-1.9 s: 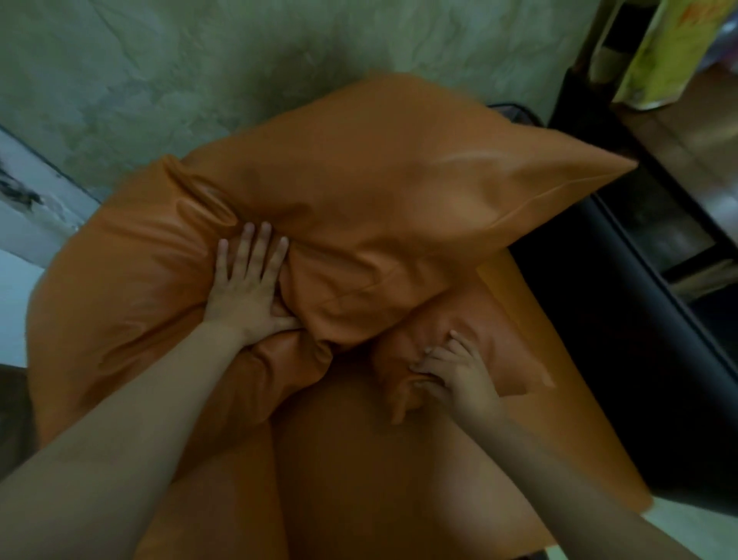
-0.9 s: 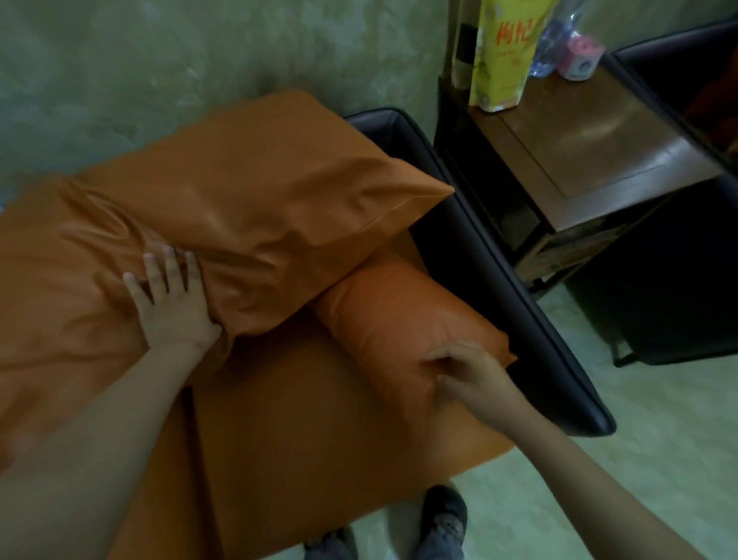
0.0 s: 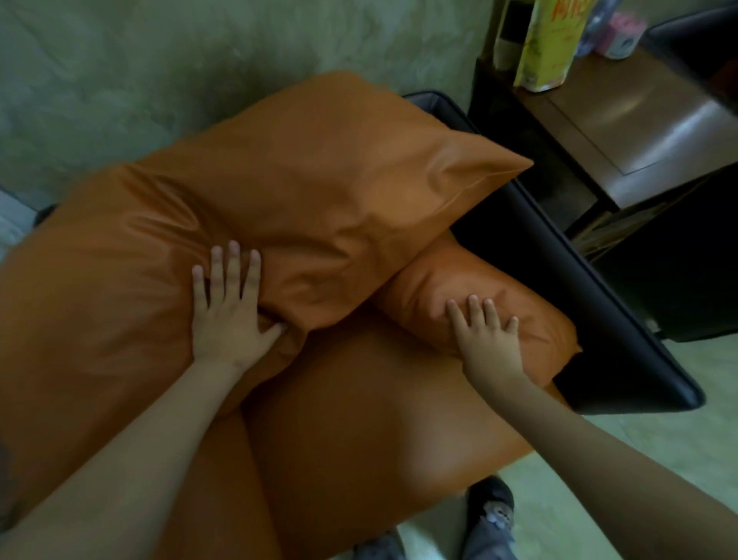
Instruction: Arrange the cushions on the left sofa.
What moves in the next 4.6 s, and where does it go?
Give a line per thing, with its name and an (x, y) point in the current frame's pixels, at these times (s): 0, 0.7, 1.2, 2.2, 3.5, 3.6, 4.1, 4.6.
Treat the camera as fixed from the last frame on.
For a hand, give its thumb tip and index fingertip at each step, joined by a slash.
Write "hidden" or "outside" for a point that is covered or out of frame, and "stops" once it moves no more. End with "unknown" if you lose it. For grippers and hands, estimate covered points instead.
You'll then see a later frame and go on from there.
large orange leather cushion: (225, 248) (263, 226) (502, 210) stops
small reddish-orange leather cushion: (473, 312) (490, 317) (508, 322) (561, 320) (563, 327) (563, 328) (469, 253) (469, 253)
left hand: (292, 321)/(249, 251) (329, 361)/(328, 246) (448, 343)/(494, 264) (520, 348)/(557, 267) (510, 336)/(563, 272) (509, 336)/(561, 270) (420, 343)/(435, 254) (284, 381)/(244, 284)
right hand: (467, 346)/(454, 293) (506, 353)/(500, 297) (514, 356)/(507, 304) (564, 367)/(596, 314) (549, 367)/(589, 316) (545, 374)/(590, 318) (491, 367)/(504, 289) (367, 333)/(351, 258)

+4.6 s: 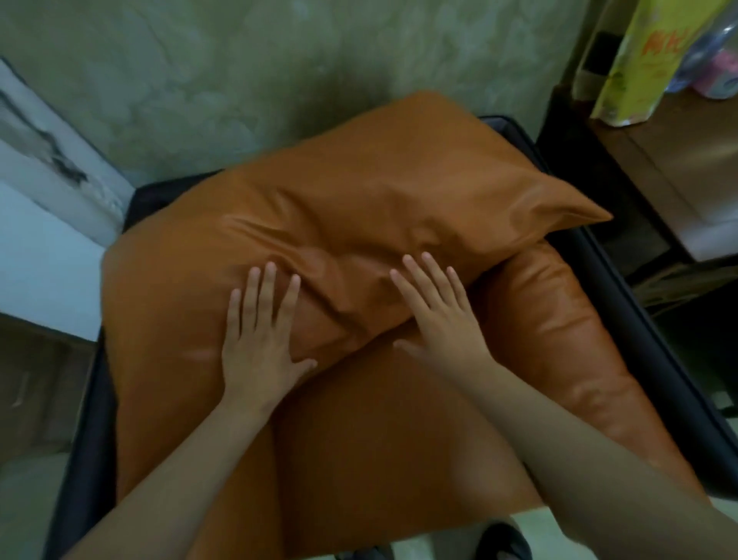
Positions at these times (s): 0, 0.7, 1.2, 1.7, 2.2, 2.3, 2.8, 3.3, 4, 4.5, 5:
large orange leather cushion: (317, 242) (303, 215) (276, 178) (278, 115) (331, 243) (329, 242) (347, 238) (322, 204) (331, 228) (339, 234) (369, 220)
left hand: (313, 372)/(294, 276) (247, 292)/(249, 239) (166, 235)/(178, 210) outside/(96, 1) (244, 268)/(215, 200) (246, 255)/(215, 189) (215, 212)/(203, 217) (184, 147)/(170, 135) (259, 173)/(235, 153) (262, 180)/(245, 177) (264, 141)/(244, 156)
right hand: (399, 343)/(396, 268) (393, 268)/(367, 220) (382, 166)/(370, 169) outside (369, 168)/(373, 167) (371, 162)/(374, 153) (445, 147)/(459, 138) (433, 102)/(441, 109) (397, 153)/(413, 124) (398, 152)/(411, 147) (450, 102)/(479, 123)

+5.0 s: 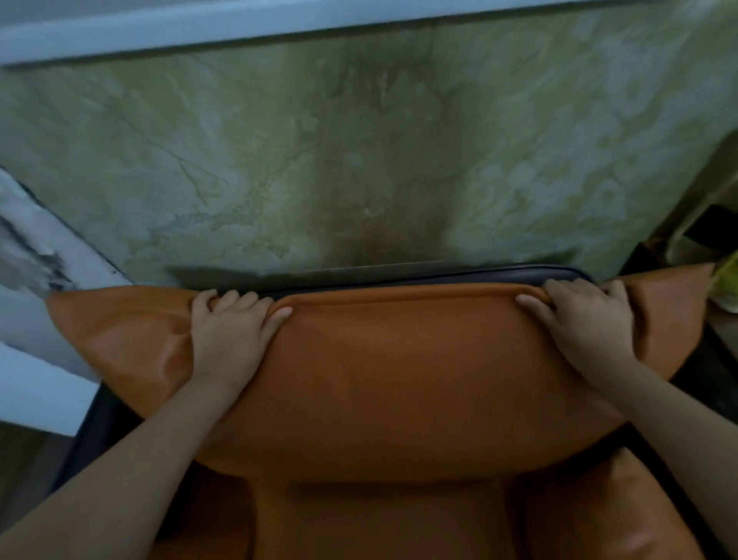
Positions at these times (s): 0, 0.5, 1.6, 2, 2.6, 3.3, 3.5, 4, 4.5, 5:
large orange leather cushion: (398, 381) (358, 383) (363, 375) (361, 359) stops
small reddish-orange leather cushion: (600, 514) (600, 514) (600, 514) (600, 514) (600, 514) (600, 514) (600, 514) (600, 514) (600, 514) outside
small orange leather cushion: (213, 520) (213, 520) (213, 520) (213, 520) outside (210, 546) (202, 549) outside stops
left hand: (282, 303)/(258, 309) (266, 314)/(237, 317) (263, 356)/(249, 321) outside/(115, 505) outside outside/(90, 540) outside/(89, 544) outside outside outside
right hand: (521, 289)/(554, 307) (464, 301)/(480, 299) (447, 323)/(456, 297) (254, 536)/(278, 471) outside outside/(220, 531) outside/(221, 532) outside outside outside

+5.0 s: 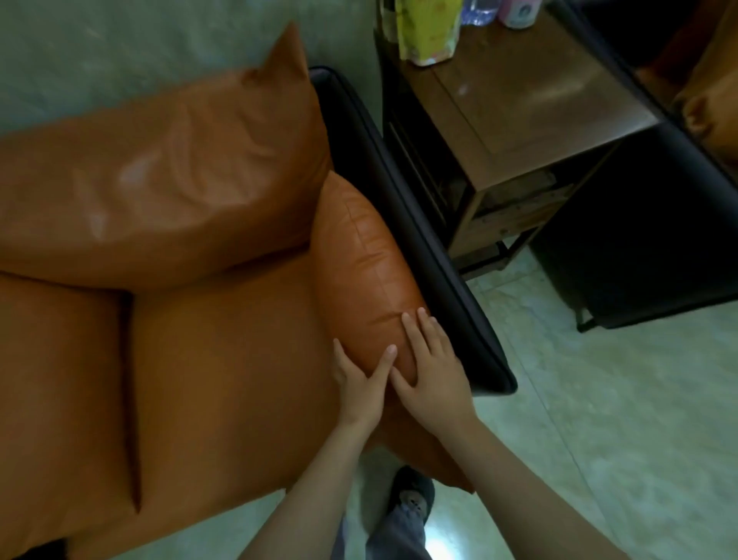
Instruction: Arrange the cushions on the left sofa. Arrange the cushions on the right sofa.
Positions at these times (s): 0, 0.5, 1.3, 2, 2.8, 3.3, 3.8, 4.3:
small reddish-orange leather cushion: (381, 318) (368, 299) (358, 273) (363, 257) stops
left hand: (393, 344)/(335, 335) (372, 294)/(320, 291) (363, 285)/(315, 279) (373, 318)/(342, 271) outside outside outside outside
right hand: (387, 359)/(409, 308) (361, 308)/(383, 263) (360, 294)/(384, 253) (370, 323)/(394, 267) outside outside outside outside

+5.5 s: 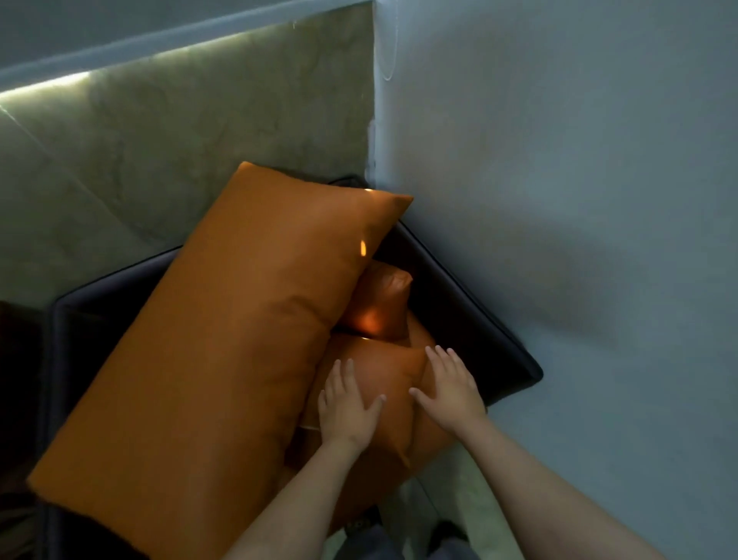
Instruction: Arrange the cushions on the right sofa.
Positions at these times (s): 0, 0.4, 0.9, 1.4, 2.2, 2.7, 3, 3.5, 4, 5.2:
large smooth orange leather cushion: (219, 358) (219, 358) (219, 358) (219, 358) (219, 358) (219, 358) (238, 333) (230, 295) (202, 285) (191, 299)
small orange leather cushion: (369, 398) (369, 398) (363, 384) (360, 402) (337, 507) (316, 523) (295, 527) (257, 508) (218, 513) (200, 559)
left hand: (382, 388)/(345, 354) (393, 366)/(337, 355) (392, 366)/(330, 376) (353, 397)/(304, 407) (392, 524)/(300, 495) (347, 529)/(279, 502) (322, 533)/(264, 501) outside/(211, 548) outside outside
right hand: (409, 382)/(431, 340) (397, 357)/(417, 323) (392, 359)/(405, 352) (378, 385)/(404, 381) (344, 472)/(375, 472) (222, 558)/(172, 506) (211, 507)/(130, 494) (137, 437)/(91, 410) (75, 423)/(17, 386) (64, 420)/(19, 374)

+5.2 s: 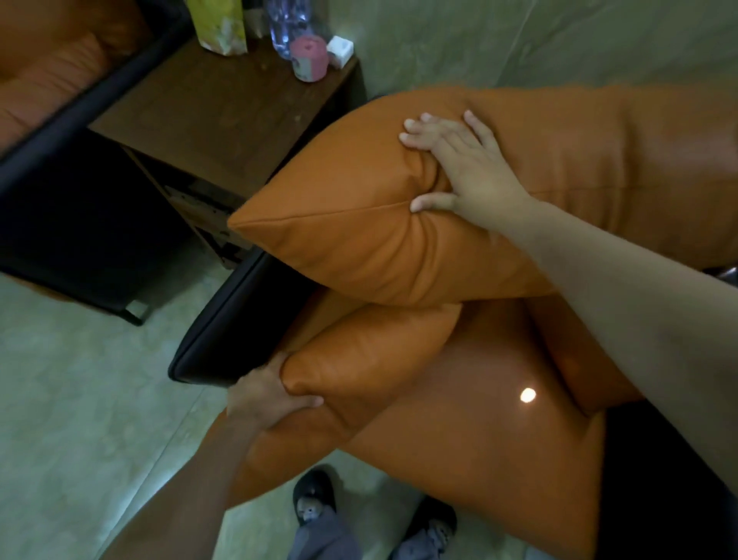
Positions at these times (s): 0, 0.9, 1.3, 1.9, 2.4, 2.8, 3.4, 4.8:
large smooth orange leather cushion: (507, 196) (522, 186) (515, 193) (505, 132) (507, 179) (498, 173) stops
small orange leather cushion: (329, 387) (300, 391) (296, 382) (294, 362) (284, 357) (285, 359) (377, 338) (377, 338)
small reddish-orange leather cushion: (582, 352) (582, 352) (582, 352) (582, 352) (582, 352) (582, 352) (582, 352) (646, 413)
left hand: (326, 399)/(290, 350) (350, 429)/(300, 345) (341, 404)/(301, 323) (331, 373)/(294, 319) (328, 365)/(287, 309) (357, 373)/(310, 291) (586, 390)/(547, 318) (653, 467)/(584, 411)
right hand: (405, 201)/(407, 130) (400, 182)/(403, 116) (395, 238)/(444, 169) (361, 93)/(408, 48) (366, 201)/(382, 153) (392, 284)/(405, 235) (609, 352)/(659, 317) (652, 480)/(659, 485)

